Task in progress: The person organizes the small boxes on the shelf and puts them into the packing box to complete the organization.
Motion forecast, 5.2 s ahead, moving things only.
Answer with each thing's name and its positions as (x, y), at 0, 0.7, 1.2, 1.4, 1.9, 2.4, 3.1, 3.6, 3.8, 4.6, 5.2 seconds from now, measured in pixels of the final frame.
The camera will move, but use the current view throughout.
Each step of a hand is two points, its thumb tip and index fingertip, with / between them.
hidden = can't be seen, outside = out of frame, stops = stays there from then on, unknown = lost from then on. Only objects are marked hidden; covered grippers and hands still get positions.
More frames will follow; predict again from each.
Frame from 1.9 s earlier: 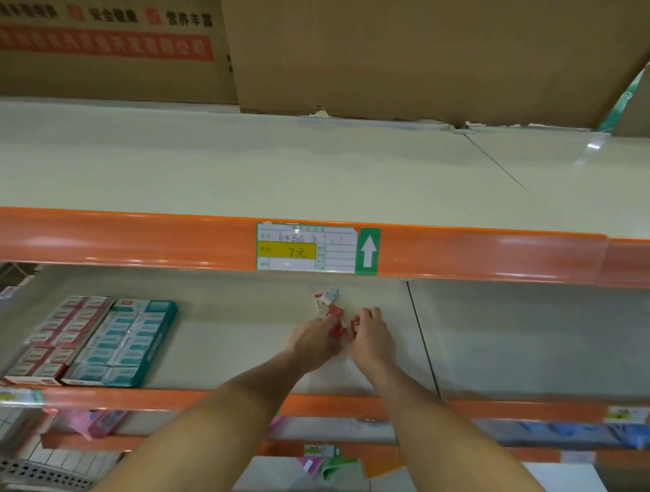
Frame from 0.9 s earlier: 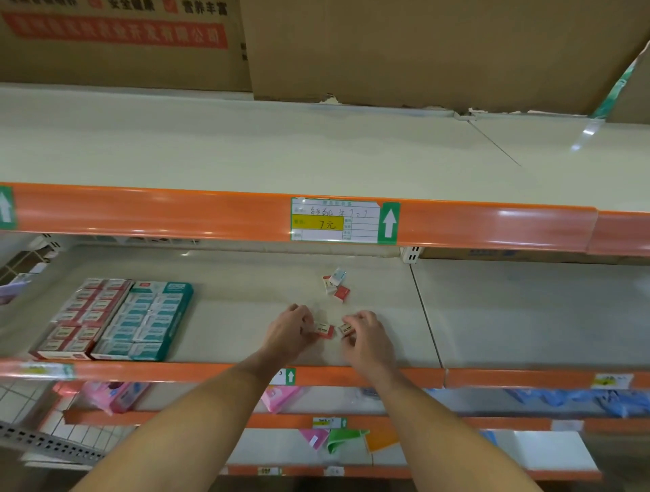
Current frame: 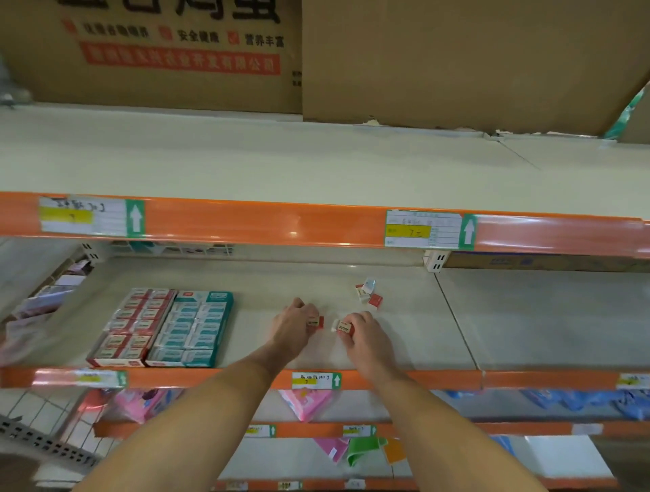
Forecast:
small red and white box: (315, 322) (175, 329) (101, 345) (104, 345) hidden hidden hidden hidden hidden hidden hidden
small red and white box: (343, 327) (207, 330) (131, 347) (127, 345) (129, 338) hidden hidden hidden hidden hidden hidden
small red and white box: (362, 292) (362, 292) (362, 292) (362, 292) (362, 292) (362, 292) (362, 292) (362, 292) (362, 292) (356, 311) (352, 326)
small red and white box: (375, 300) (375, 300) (375, 300) (375, 300) (375, 300) (375, 300) (375, 300) (375, 300) (375, 300) (376, 318) (374, 342)
left hand: (315, 325)/(316, 313) (179, 332)/(182, 327) (105, 344)/(113, 333) (106, 346)/(106, 347) (104, 334)/(106, 330) (120, 314)/(126, 308) (249, 323)/(262, 314) (317, 329)/(323, 312) (336, 328)/(343, 311) (361, 315)/(371, 297) (359, 328)/(357, 317)
right hand: (340, 330)/(345, 322) (198, 333)/(213, 326) (123, 349)/(134, 333) (117, 350)/(128, 334) (120, 341)/(128, 333) (149, 329)/(161, 325) (274, 322)/(279, 323) (350, 329)/(352, 316) (364, 330)/(367, 309) (372, 322)/(374, 309) (381, 320)/(384, 318)

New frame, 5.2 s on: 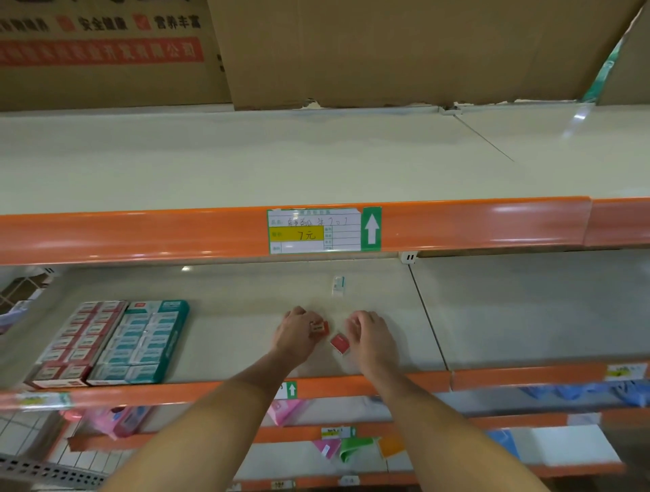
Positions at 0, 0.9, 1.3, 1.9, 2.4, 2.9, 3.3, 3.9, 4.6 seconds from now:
small red and white box: (318, 328) (318, 332) (302, 326) (208, 331) (115, 352) (48, 368) hidden hidden hidden
small red and white box: (340, 344) (347, 335) (330, 331) (233, 331) (142, 349) (64, 370) (65, 371) hidden hidden
left hand: (322, 331)/(321, 318) (322, 335)/(320, 321) (300, 328)/(302, 314) (204, 334)/(208, 323) (105, 357)/(114, 345) (35, 371)/(47, 358) (32, 370)/(46, 361) (48, 356)/(65, 346) (181, 335)/(201, 326)
right hand: (345, 321)/(350, 318) (334, 340)/(344, 328) (325, 333)/(327, 324) (232, 334)/(233, 324) (131, 353)/(139, 338) (50, 376)/(59, 366) (55, 374)/(56, 363) (75, 359)/(78, 352) (215, 340)/(213, 335)

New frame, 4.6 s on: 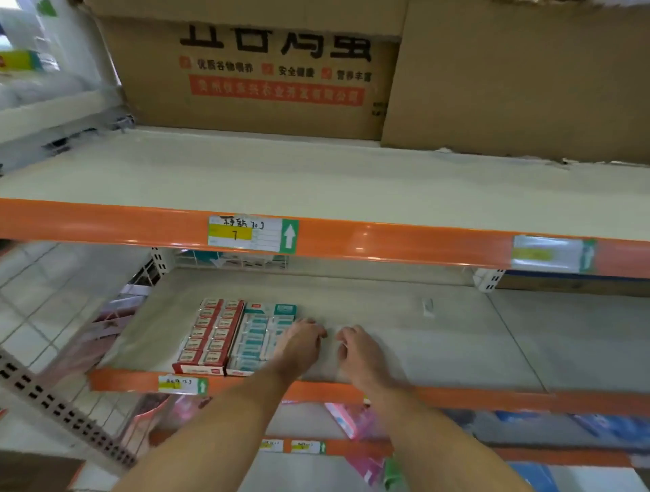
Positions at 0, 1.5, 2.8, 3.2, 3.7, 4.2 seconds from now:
small teal and white box: (429, 306) (415, 313) (365, 344) (343, 340) (281, 351) (253, 363)
left hand: (315, 336)/(327, 331) (392, 329)/(397, 319) (333, 352)/(341, 337) (306, 349)/(314, 334) (238, 358)/(247, 348) (202, 376)/(220, 357)
right hand: (344, 344)/(338, 340) (420, 316)/(424, 314) (368, 349)/(368, 327) (346, 348)/(346, 330) (276, 356)/(279, 342) (250, 367)/(246, 361)

